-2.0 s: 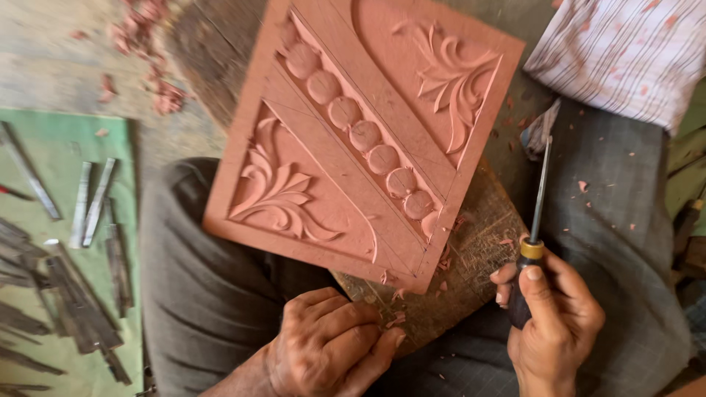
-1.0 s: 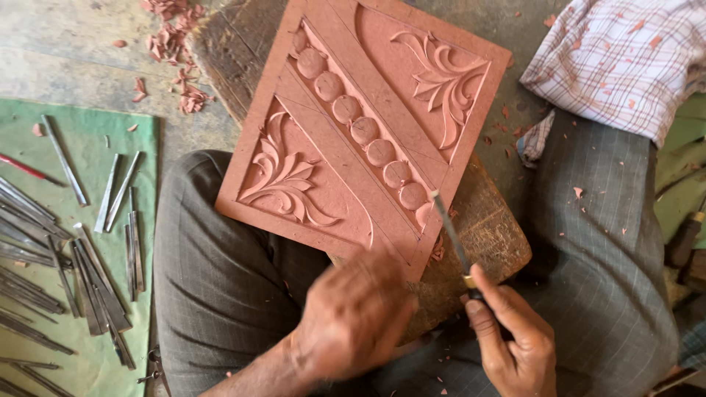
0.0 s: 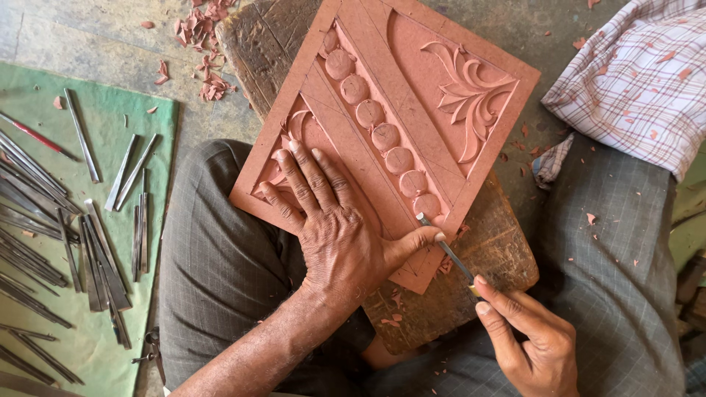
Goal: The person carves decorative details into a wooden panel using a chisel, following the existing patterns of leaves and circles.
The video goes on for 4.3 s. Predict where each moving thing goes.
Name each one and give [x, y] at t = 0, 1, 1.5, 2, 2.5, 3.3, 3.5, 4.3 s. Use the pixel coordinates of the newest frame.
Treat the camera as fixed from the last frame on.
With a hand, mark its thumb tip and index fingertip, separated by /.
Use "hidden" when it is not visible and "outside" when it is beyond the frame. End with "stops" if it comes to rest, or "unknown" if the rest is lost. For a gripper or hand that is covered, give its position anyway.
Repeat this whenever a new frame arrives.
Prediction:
chisel with black handle and brass ferrule: [471, 281] [464, 285] [464, 282] [464, 285] [462, 279] [464, 288] [457, 279] [451, 276]
right hand: [482, 306]/[482, 277] [472, 308]/[473, 282] [471, 305]/[475, 277] [472, 310]/[476, 281] [469, 302]/[473, 274] [469, 313]/[472, 283] [465, 304]/[469, 277] [455, 305]/[467, 276]

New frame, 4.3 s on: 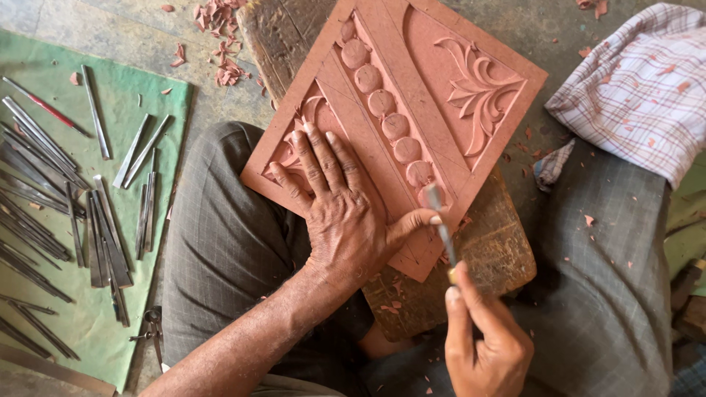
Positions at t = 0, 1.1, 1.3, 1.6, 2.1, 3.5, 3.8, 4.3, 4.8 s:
chisel with black handle and brass ferrule: [452, 265] [469, 254] [451, 277] [453, 280] [454, 279] [480, 259] [452, 277] stops
left hand: [434, 218]/[326, 138] [436, 221]/[326, 137] [442, 236]/[327, 136] [444, 235]/[331, 138] [442, 231]/[330, 136] [441, 222]/[327, 134] [443, 241]/[332, 137] stops
right hand: [455, 293]/[468, 264] [469, 284]/[483, 256] [455, 299]/[463, 273] [458, 305]/[463, 280] [455, 303]/[463, 275] [475, 288]/[491, 261] [453, 302]/[462, 275] [446, 304]/[456, 276] [447, 305]/[457, 275]

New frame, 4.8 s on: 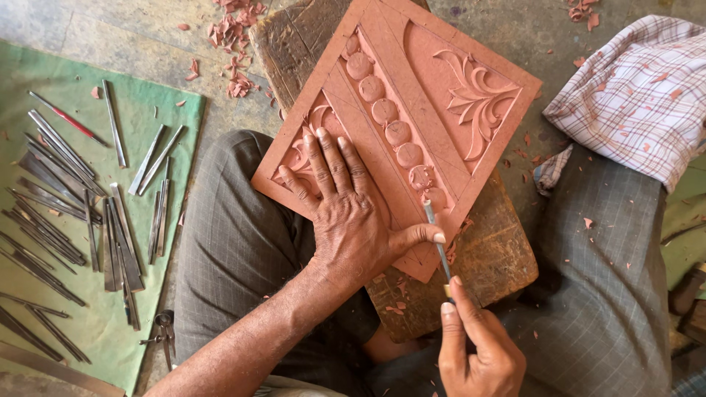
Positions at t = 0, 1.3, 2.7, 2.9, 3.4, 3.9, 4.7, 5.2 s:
chisel with black handle and brass ferrule: [449, 280] [457, 282] [474, 261] [440, 285] [438, 282] [438, 282] [446, 280] [440, 277]
left hand: [440, 240]/[336, 144] [422, 182]/[328, 109] [436, 232]/[329, 133] [435, 245]/[331, 135] [436, 237]/[332, 133] [439, 235]/[333, 135] [439, 240]/[335, 135] [441, 232]/[335, 137]
right hand: [448, 305]/[457, 276] [453, 309]/[468, 281] [467, 293]/[487, 266] [437, 309]/[450, 282] [436, 305]/[449, 281] [435, 306]/[447, 283] [442, 305]/[456, 277] [437, 305]/[450, 280]

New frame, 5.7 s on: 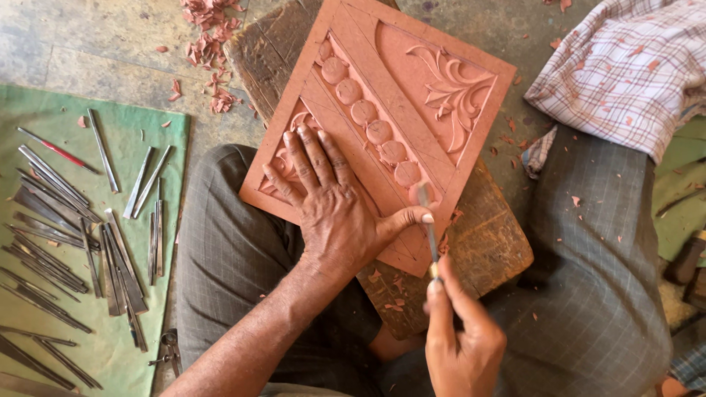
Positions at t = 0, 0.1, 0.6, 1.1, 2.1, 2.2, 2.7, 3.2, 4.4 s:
carved reddish wooden panel: [377, 131] [377, 130] [373, 129] [365, 128] [354, 128] [354, 127] [360, 130] stops
chisel with black handle and brass ferrule: [435, 261] [448, 247] [432, 274] [426, 265] [421, 253] [418, 248] [444, 251] [425, 283] [420, 276]
left hand: [426, 218]/[313, 138] [424, 218]/[315, 139] [424, 229]/[314, 136] [419, 220]/[310, 132] [408, 203]/[309, 129] [408, 202]/[309, 130] [395, 195]/[312, 128] [417, 233]/[318, 138] [417, 224]/[320, 136]
right hand: [435, 284]/[447, 255] [445, 277]/[459, 249] [429, 298]/[439, 272] [422, 294]/[433, 268] [416, 277]/[429, 253] [415, 272]/[425, 244] [437, 281]/[457, 241] [420, 315]/[431, 286] [412, 303]/[425, 274]

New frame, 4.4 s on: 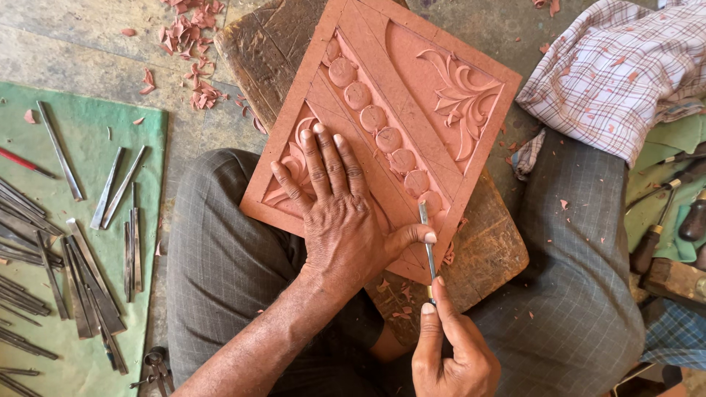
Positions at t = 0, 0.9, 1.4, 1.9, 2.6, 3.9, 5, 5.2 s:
carved reddish wooden panel: [383, 140] [382, 140] [383, 140] [382, 141] [387, 137] [388, 136] [395, 139] [397, 140]
chisel with black handle and brass ferrule: [432, 281] [435, 282] [431, 285] [431, 281] [432, 282] [449, 257] [439, 280] [440, 283]
right hand: [425, 308]/[437, 279] [430, 311]/[443, 280] [426, 312]/[437, 285] [423, 309]/[434, 280] [427, 308]/[440, 278] [449, 283]/[463, 255] [436, 305]/[446, 276] [436, 308]/[447, 280]

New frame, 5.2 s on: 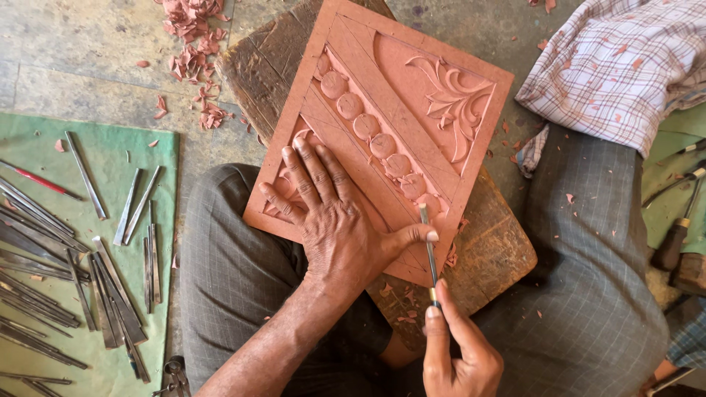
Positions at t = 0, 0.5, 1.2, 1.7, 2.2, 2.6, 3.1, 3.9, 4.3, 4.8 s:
carved reddish wooden panel: [379, 144] [377, 144] [374, 145] [371, 145] [369, 145] [366, 144] [363, 144] stops
left hand: [433, 235]/[313, 149] [433, 227]/[312, 149] [426, 235]/[312, 151] [425, 242]/[312, 152] [424, 237]/[310, 151] [424, 237]/[310, 149] [418, 233]/[307, 147] [417, 241]/[304, 146] [419, 238]/[307, 147] [418, 235]/[309, 147]

